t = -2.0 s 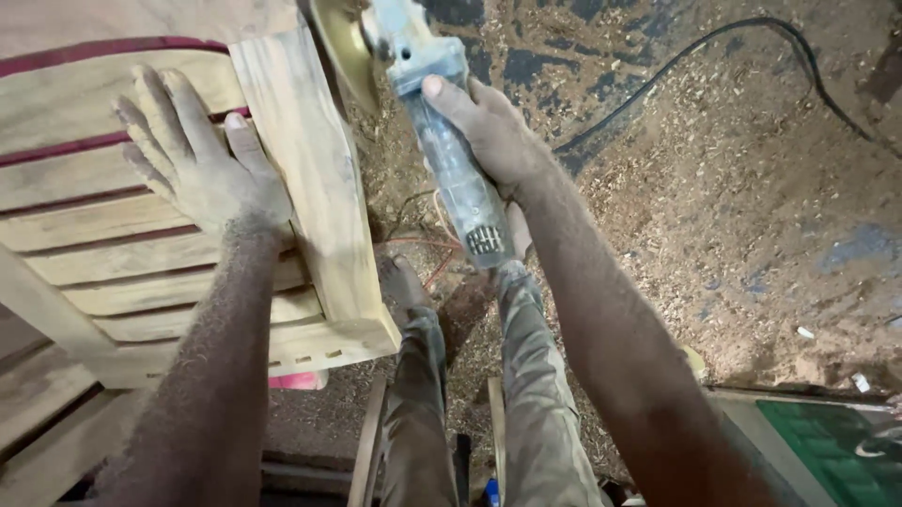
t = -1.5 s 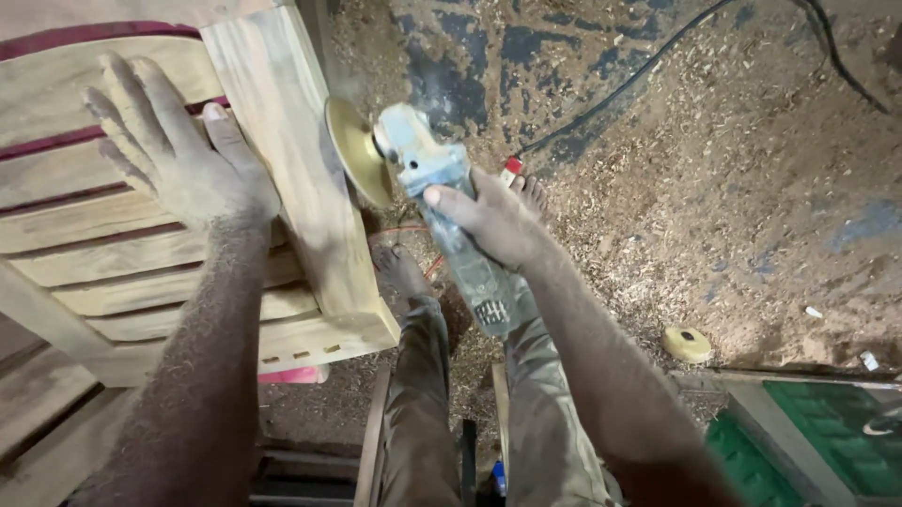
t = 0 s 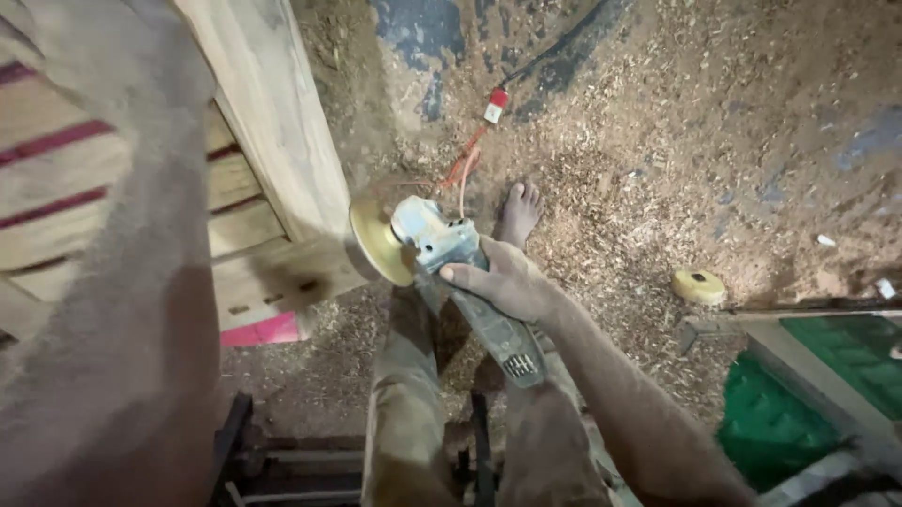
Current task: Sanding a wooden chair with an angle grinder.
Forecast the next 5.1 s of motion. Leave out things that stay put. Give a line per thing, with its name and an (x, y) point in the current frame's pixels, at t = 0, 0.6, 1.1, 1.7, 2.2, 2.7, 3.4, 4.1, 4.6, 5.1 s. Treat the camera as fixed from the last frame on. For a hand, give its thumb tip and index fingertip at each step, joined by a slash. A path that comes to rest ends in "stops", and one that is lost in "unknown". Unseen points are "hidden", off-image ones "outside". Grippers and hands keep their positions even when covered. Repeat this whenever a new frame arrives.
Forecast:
angle grinder with sanding disc: (458, 275) (483, 322) (532, 274) (446, 268) (439, 282) (440, 282) (437, 278) (452, 290) (404, 205) (391, 202)
slatted wooden chair panel: (148, 120) (140, 182) (135, 218) (167, 263) (151, 272) (151, 272) (151, 272) (131, 213) (137, 240) (137, 240)
right hand: (444, 268)/(448, 246) (472, 318)/(471, 298) (530, 261)/(517, 263) (447, 255)/(436, 262) (437, 265)/(429, 274) (439, 269)/(430, 274) (433, 267)/(428, 269) (445, 280)/(435, 257) (396, 195)/(395, 178) (376, 191)/(385, 173)

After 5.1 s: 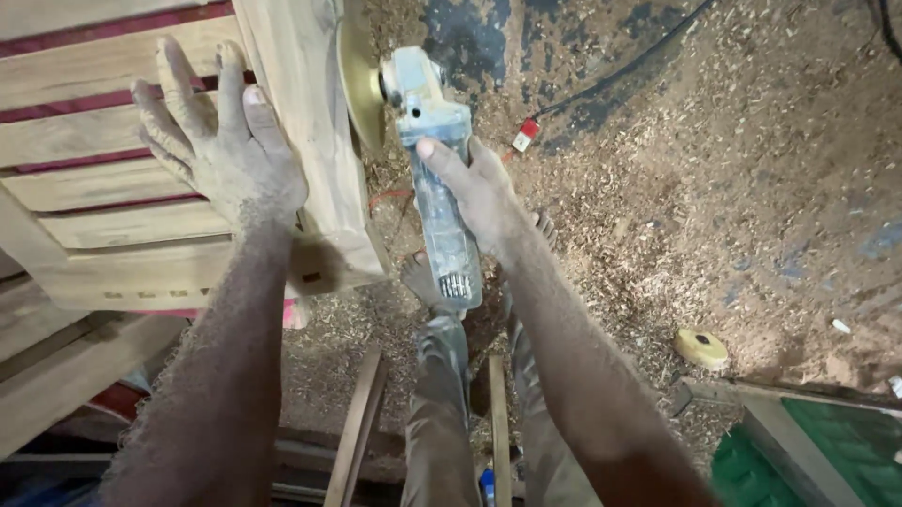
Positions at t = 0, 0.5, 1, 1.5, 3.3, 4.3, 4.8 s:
angle grinder with sanding disc: (435, 166) (440, 222) (445, 254) (452, 279) (489, 325) (491, 326) (481, 305)
slatted wooden chair panel: (162, 127) (162, 127) (162, 127) (162, 127) (230, 211) (257, 183) (257, 183)
left hand: (254, 92)/(235, 56) (249, 99)/(231, 54) (259, 93)/(240, 55) (266, 94)/(232, 61) (312, 172)/(277, 141) (316, 173)/(290, 146) (313, 179)/(298, 146)
right hand: (425, 145)/(433, 141) (429, 209)/(434, 189) (432, 244)/(434, 228) (440, 274)/(451, 249) (494, 300)/(471, 313) (496, 300)/(481, 312) (479, 279)/(467, 290)

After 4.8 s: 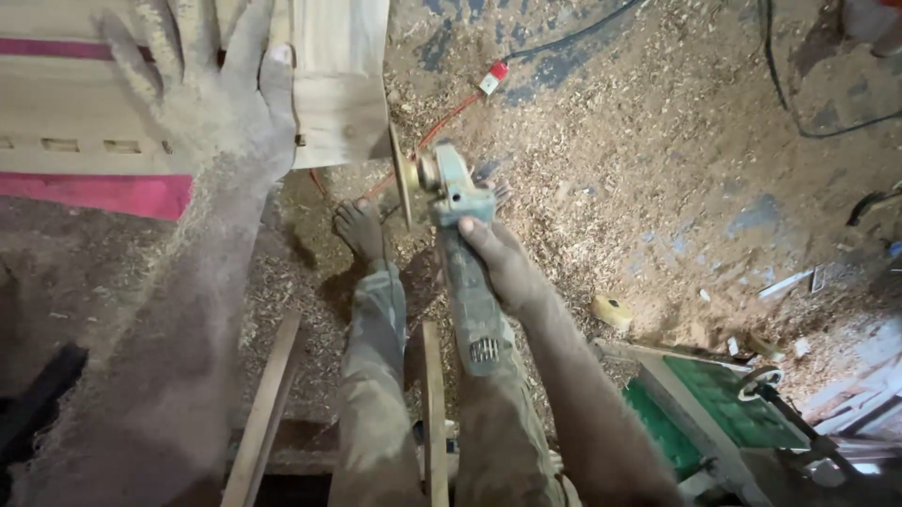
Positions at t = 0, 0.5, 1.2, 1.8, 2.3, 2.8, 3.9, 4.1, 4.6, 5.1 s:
angle grinder with sanding disc: (462, 246) (460, 225) (463, 245) (444, 202) (433, 188) (432, 133) (447, 188) (449, 201) (479, 231) (464, 44)
left hand: (278, 52)/(258, 1) (280, 52)/outside (286, 58)/(257, 5) (247, 48)/outside (250, 55)/outside (252, 58)/outside (259, 48)/(241, 8) (252, 46)/outside (247, 45)/outside (250, 42)/outside
right hand: (469, 216)/(445, 229) (453, 209)/(445, 204) (457, 229)/(443, 222) (445, 180)/(429, 198) (438, 157)/(417, 173) (440, 97)/(419, 114) (445, 166)/(431, 157) (439, 184)/(428, 176) (470, 217)/(459, 203) (467, 8)/(450, 32)

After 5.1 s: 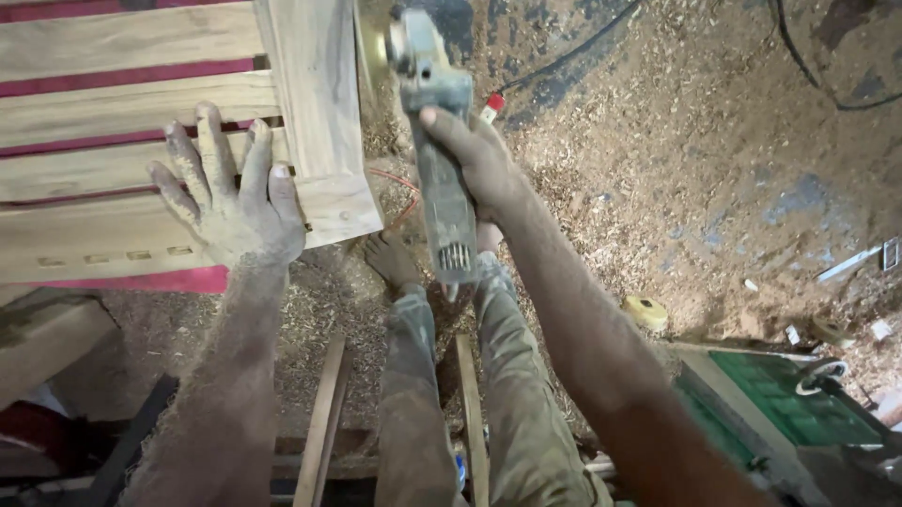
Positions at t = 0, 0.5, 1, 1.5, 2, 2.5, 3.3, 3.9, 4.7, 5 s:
angle grinder with sanding disc: (437, 134) (445, 233) (452, 254) (458, 279) (436, 140) (418, 178) (453, 291) (421, 238) (407, 84) (421, 213)
left hand: (274, 166)/(261, 131) (267, 164)/(256, 127) (268, 161)/(261, 126) (262, 160)/(230, 111) (278, 153)/(264, 120) (272, 146)/(253, 110) (246, 141)/(227, 99) (231, 141)/(215, 94) (239, 140)/(224, 100) (239, 144)/(220, 97)
right hand: (430, 113)/(427, 123) (436, 226)/(433, 209) (439, 256)/(434, 226) (447, 280)/(448, 252) (436, 116)/(424, 118) (415, 159)/(401, 164) (440, 289)/(435, 266) (409, 239)/(411, 215) (395, 66)/(389, 75) (412, 207)/(410, 190)

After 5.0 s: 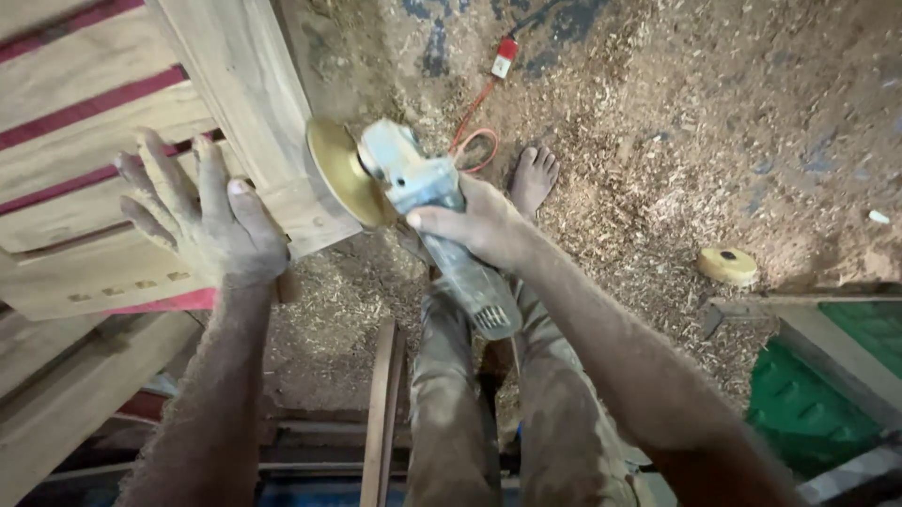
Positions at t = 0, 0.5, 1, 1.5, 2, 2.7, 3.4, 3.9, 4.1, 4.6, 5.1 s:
angle grinder with sanding disc: (430, 218) (483, 287) (442, 268) (375, 99) (416, 204) (535, 322) (594, 284) (603, 266) (603, 270) (608, 265) (614, 251)
slatted wooden chair panel: (134, 120) (134, 120) (134, 120) (134, 120) (134, 120) (134, 120) (146, 94) (134, 115) (124, 102) (104, 51) outside
left hand: (235, 180)/(209, 136) (233, 190)/(202, 140) (234, 189)/(202, 145) (237, 191)/(213, 150) (245, 190)/(220, 149) (274, 197)/(274, 153) (306, 57)/(307, 9) (382, 269)/(388, 205) (316, 246)/(258, 168) (353, 156)/(271, 113) outside
right hand: (416, 217)/(417, 192) (467, 295)/(470, 264) (427, 274)/(433, 243) (347, 94)/(363, 73) (399, 201)/(412, 169) (523, 326)/(521, 297) (587, 275)/(577, 257) (598, 258)/(590, 242) (599, 258)/(590, 248) (612, 249)/(599, 244) (626, 239)/(600, 234)

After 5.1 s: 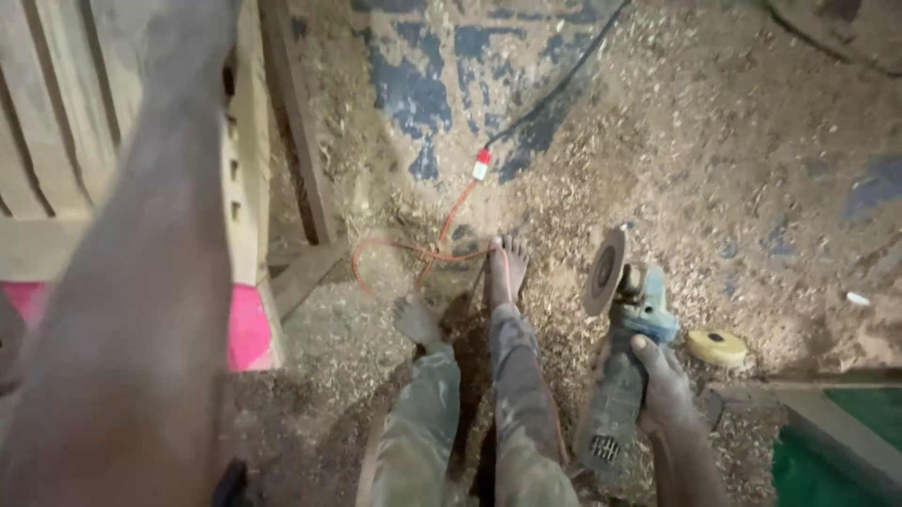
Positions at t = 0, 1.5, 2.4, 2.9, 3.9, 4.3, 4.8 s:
angle grinder with sanding disc: (630, 349) (468, 96) outside outside (479, 130) (482, 187) (488, 255)
slatted wooden chair panel: (99, 99) (190, 105) (231, 121) stops
left hand: (260, 30)/outside outside (248, 2)/outside (252, 3)/outside outside outside outside
right hand: (639, 338)/(614, 333) (486, 47)/(461, 67) outside outside (481, 89)/(465, 121) (486, 152)/(469, 179) (492, 225)/(479, 233)

